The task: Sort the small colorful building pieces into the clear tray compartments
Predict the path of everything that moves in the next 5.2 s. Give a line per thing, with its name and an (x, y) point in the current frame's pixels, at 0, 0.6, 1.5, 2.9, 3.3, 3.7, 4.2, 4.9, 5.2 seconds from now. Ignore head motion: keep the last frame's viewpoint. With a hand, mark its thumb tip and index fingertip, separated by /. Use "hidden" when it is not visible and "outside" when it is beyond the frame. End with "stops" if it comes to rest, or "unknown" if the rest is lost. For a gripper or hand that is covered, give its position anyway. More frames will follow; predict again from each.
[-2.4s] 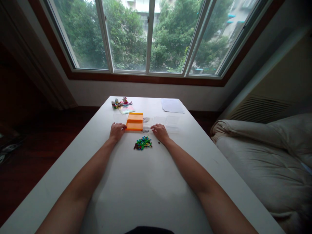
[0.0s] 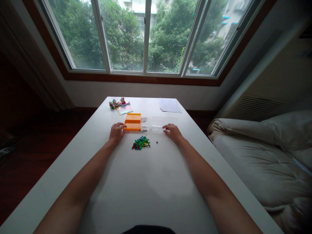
left hand: (125, 130)/(127, 127) (124, 129)/(125, 128) (124, 128)/(125, 128) (123, 129)/(125, 127) (123, 129)/(125, 128) (123, 129)/(125, 128) (123, 129)/(125, 128) (136, 134)/(138, 132) (149, 151)/(152, 139)
right hand: (165, 131)/(163, 129) (163, 130)/(163, 131) (161, 129)/(162, 129) (165, 130)/(162, 129) (165, 130)/(162, 130) (165, 130)/(163, 130) (165, 130)/(163, 129) (163, 129)/(162, 130) (158, 134)/(157, 134)

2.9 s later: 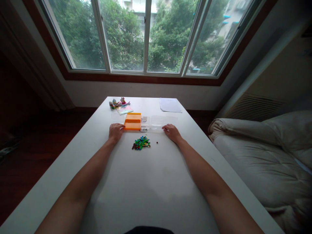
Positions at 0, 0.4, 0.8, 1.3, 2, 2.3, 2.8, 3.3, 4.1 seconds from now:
left hand: (123, 129)/(125, 127) (123, 129)/(125, 128) (123, 129)/(125, 128) (123, 129)/(125, 128) (136, 134)/(138, 132) (149, 151)/(152, 139) (145, 145)/(147, 136) (139, 140)/(143, 135) (137, 138)/(141, 137)
right hand: (166, 130)/(163, 129) (165, 130)/(163, 130) (165, 130)/(163, 130) (165, 130)/(163, 129) (164, 129)/(162, 130) (158, 134)/(157, 134) (151, 139)/(154, 138) (148, 135)/(150, 135) (146, 139)/(144, 137)

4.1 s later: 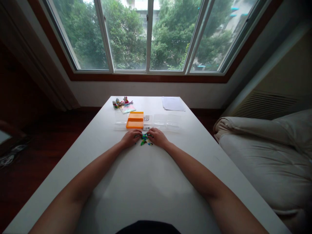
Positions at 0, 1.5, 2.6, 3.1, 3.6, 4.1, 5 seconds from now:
left hand: (140, 137)/(143, 136) (142, 145)/(145, 135) (148, 148)/(152, 139) (141, 140)/(143, 132) (140, 138)/(142, 131) (140, 139)/(142, 132) (144, 143)/(146, 133)
right hand: (148, 137)/(146, 135) (152, 135)/(149, 134) (154, 133)/(151, 132) (151, 132)/(148, 127) (150, 133)/(148, 128) (150, 133)/(148, 128) (158, 129)/(156, 127)

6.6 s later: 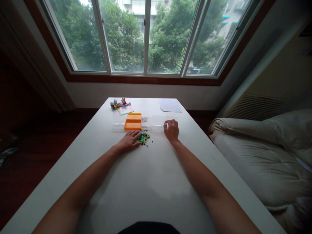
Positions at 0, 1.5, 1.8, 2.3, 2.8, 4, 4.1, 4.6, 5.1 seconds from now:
left hand: (141, 144)/(143, 134) (132, 146)/(131, 134) (133, 145)/(131, 133) (134, 146)/(131, 132) (134, 146)/(132, 133) (128, 140)/(132, 138) (129, 140)/(132, 139) (128, 138)/(130, 135) (126, 136)/(129, 134)
right hand: (166, 124)/(165, 123) (152, 148)/(152, 135) (151, 147)/(152, 134) (150, 147)/(152, 135) (151, 146)/(152, 135) (152, 136)/(148, 133) stops

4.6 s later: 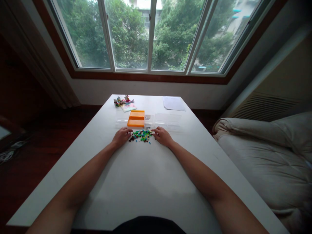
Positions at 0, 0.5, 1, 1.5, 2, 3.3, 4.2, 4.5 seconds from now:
small dark brown building piece: hidden (130, 131) (122, 120) stops
small green building piece: hidden hidden hidden hidden (150, 133) (171, 124) (173, 126) (173, 126)
left hand: (131, 134)/(133, 132) (129, 132)/(132, 130) (121, 121)/(123, 120) (119, 122)/(120, 118) (131, 129)/(133, 128) (133, 131)/(135, 130) (133, 131)/(134, 132) (132, 131)/(133, 133)
right hand: (154, 134)/(151, 131) (155, 135)/(152, 131) (154, 135)/(151, 132) (155, 134)/(152, 132) (152, 135)/(148, 133) (173, 121)/(173, 121) (152, 137)/(149, 138) (151, 139)/(150, 138)

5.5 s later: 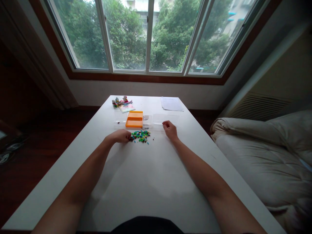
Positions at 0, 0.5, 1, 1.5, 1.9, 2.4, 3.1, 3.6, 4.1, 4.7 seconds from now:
small dark brown building piece: (130, 138) (130, 137) (123, 127) (118, 122) stops
left hand: (126, 141)/(128, 141) (126, 139)/(128, 140) (122, 129)/(125, 130) (118, 122)/(119, 121) (119, 123)/(119, 120) (129, 130)/(131, 129) stops
right hand: (165, 126)/(163, 125) (171, 122)/(170, 121) (166, 124)/(164, 123) (163, 126)/(161, 125) (159, 129)/(156, 128) (150, 136)/(147, 135) (153, 135)/(149, 134) (156, 135)/(152, 135) (156, 136)/(153, 136) (165, 125)/(165, 125)

